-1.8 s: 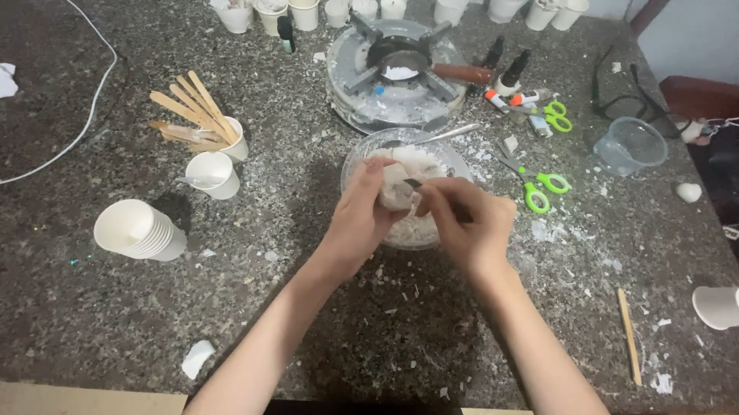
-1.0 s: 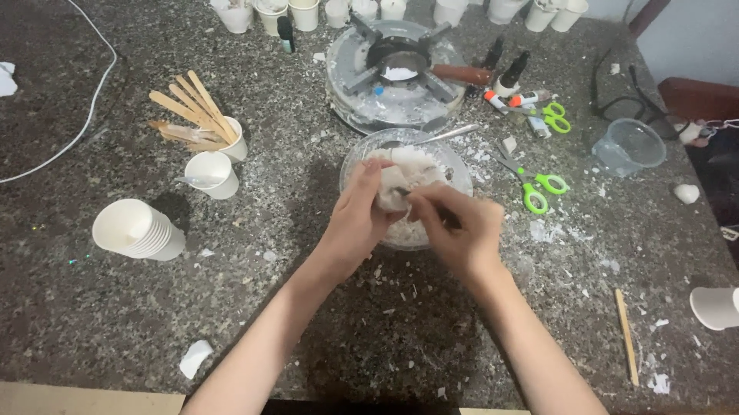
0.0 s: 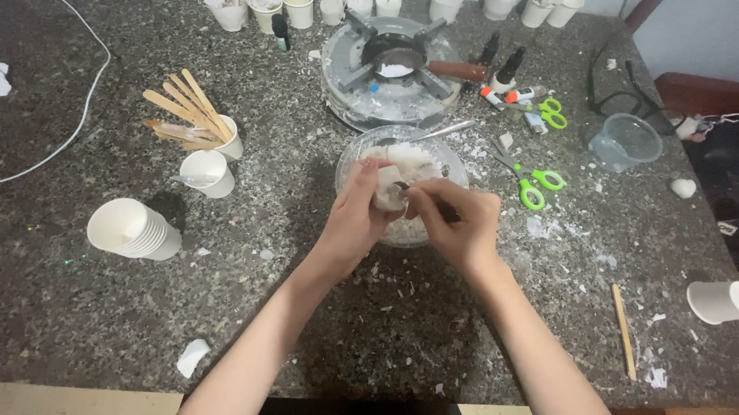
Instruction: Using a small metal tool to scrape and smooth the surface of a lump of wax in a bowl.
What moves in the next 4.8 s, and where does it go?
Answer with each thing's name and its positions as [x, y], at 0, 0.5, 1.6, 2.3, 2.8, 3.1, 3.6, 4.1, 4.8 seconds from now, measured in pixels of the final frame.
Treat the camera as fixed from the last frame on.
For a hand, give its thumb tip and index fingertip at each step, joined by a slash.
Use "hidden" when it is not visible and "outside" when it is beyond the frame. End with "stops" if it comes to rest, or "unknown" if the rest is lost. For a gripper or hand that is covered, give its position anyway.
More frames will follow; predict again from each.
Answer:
lump of white wax: [389, 189] [387, 186] [358, 134] [377, 165] [379, 170] [375, 177] [378, 175] [379, 181] [376, 174]
small metal scraping tool: [404, 187] [397, 192] [383, 230] [444, 140] [399, 173] [390, 187] [388, 199] [397, 181] [386, 200]
clear plastic bowl of wax shavings: [402, 187] [402, 187] [402, 185] [411, 206] stops
left hand: [371, 159]/[399, 175] [367, 161]/[397, 175] [338, 105]/[365, 119] [388, 155]/[389, 139] [355, 129]/[382, 148] [343, 148]/[368, 152] [350, 151]/[368, 158] [350, 154]/[366, 161] [345, 151]/[361, 157]
right hand: [411, 182]/[402, 194] [405, 190]/[394, 191] [401, 237]/[395, 234] [460, 145]/[441, 126] [403, 185]/[402, 151] [394, 197]/[392, 152] [392, 207]/[392, 160] [399, 187]/[392, 157] [391, 209]/[387, 154]

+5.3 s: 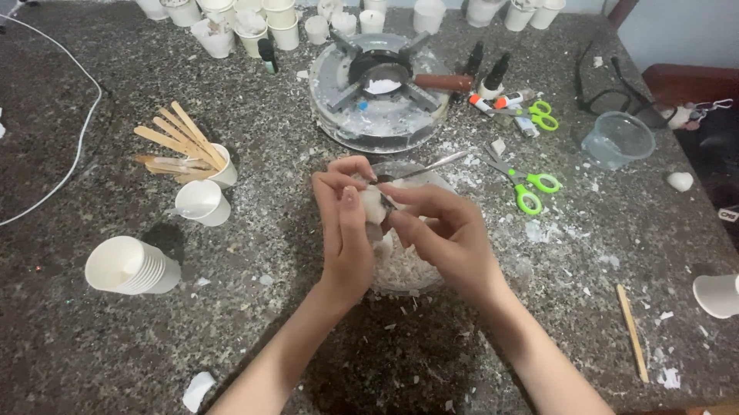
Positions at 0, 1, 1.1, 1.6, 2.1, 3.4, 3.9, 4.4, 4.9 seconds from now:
small metal scraping tool: [388, 205] [390, 203] [387, 210] [383, 212] [388, 203] [391, 203] [380, 222] [390, 205] [380, 223]
right hand: [390, 215]/[382, 191] [396, 212]/[384, 189] [397, 217]/[384, 188] [393, 222]/[380, 189] [399, 211]/[384, 184] [400, 211]/[382, 189] [390, 231]/[378, 187] [404, 215]/[386, 192] [392, 232]/[376, 188]

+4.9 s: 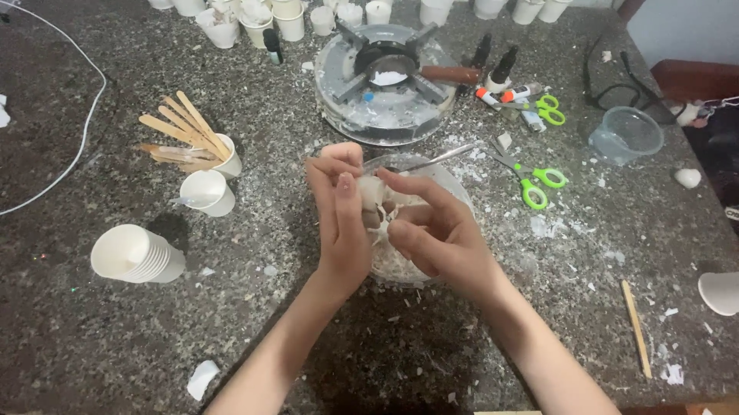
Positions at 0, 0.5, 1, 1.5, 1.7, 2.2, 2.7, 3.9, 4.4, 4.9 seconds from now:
small metal scraping tool: [383, 216] [391, 198] [384, 213] [388, 199] [393, 195] [383, 215] [386, 206] [394, 214] [387, 211] [389, 204]
left hand: [344, 179]/[359, 178] [346, 177]/[360, 178] [342, 177]/[357, 180] [346, 178]/[360, 181] [351, 180]/[362, 181] [341, 183]/[355, 182] [350, 180]/[362, 180] [354, 184]/[368, 185] [348, 180]/[372, 186] [354, 184]/[374, 186]
right hand: [396, 225]/[380, 180] [402, 212]/[388, 184] [395, 225]/[382, 177] [401, 213]/[387, 185] [404, 205]/[387, 184] [395, 229]/[381, 177] [400, 217]/[383, 182] [403, 224]/[383, 188] [402, 222]/[385, 189] [403, 213]/[383, 185]

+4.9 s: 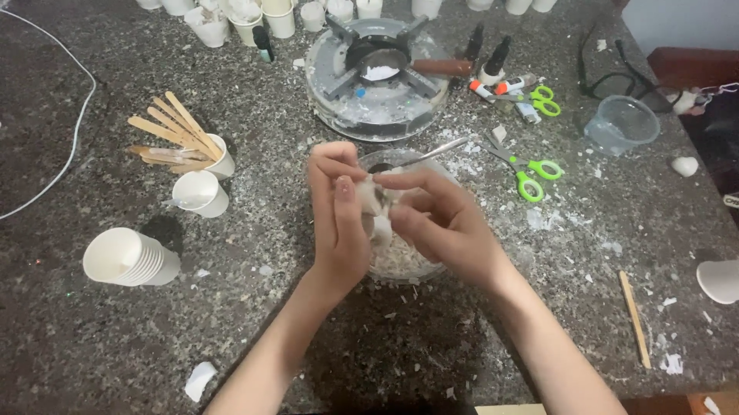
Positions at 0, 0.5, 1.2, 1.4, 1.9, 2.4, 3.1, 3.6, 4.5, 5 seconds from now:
small metal scraping tool: [381, 198] [384, 205] [379, 210] [380, 214] [382, 205] [385, 201] [384, 203] [376, 211] [380, 200] [377, 219]
right hand: [394, 207]/[374, 179] [397, 214]/[381, 188] [393, 221]/[373, 181] [393, 227]/[375, 183] [395, 216]/[375, 182] [397, 208]/[377, 185] [394, 209]/[377, 185] [391, 225]/[372, 187] [397, 213]/[374, 187] [389, 230]/[367, 186]

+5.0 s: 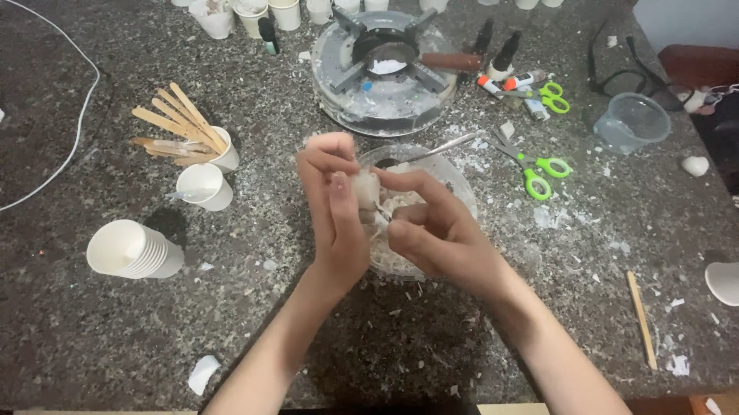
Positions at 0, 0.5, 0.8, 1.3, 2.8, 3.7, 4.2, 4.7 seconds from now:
small metal scraping tool: [382, 214] [388, 196] [388, 193] [386, 199] [388, 211] [386, 198] [384, 204] [385, 210]
right hand: [394, 226]/[372, 181] [405, 208]/[381, 184] [408, 204]/[382, 184] [401, 210]/[377, 179] [404, 221]/[381, 187] [401, 210]/[383, 190] [398, 215]/[379, 182] [398, 222]/[382, 188]

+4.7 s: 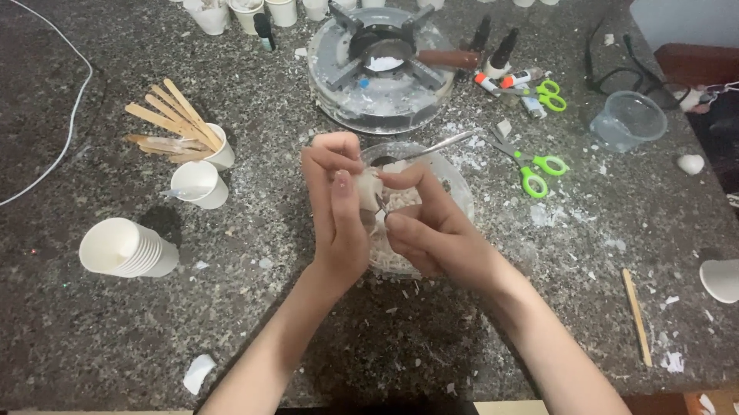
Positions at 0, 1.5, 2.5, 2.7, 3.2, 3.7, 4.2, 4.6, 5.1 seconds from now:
lump of white wax: [368, 190] [372, 191] [368, 188] [355, 185] [351, 172] [361, 175] [365, 183] stops
small metal scraping tool: [382, 207] [382, 193] [380, 191] [404, 196] [396, 187] [387, 177] [366, 192] [364, 191] [361, 199]
left hand: [338, 170]/[357, 170] [348, 175]/[365, 172] [343, 175]/[360, 169] [335, 163]/[353, 161] [322, 138]/[364, 149] [354, 152]/[354, 156] [343, 152]/[351, 164] stops
right hand: [395, 220]/[379, 185] [399, 205]/[382, 184] [398, 200]/[379, 181] [413, 178]/[387, 162] [418, 186]/[406, 174] [404, 191]/[389, 176] [382, 209]/[368, 206] [385, 208]/[373, 206] [380, 213]/[370, 209]

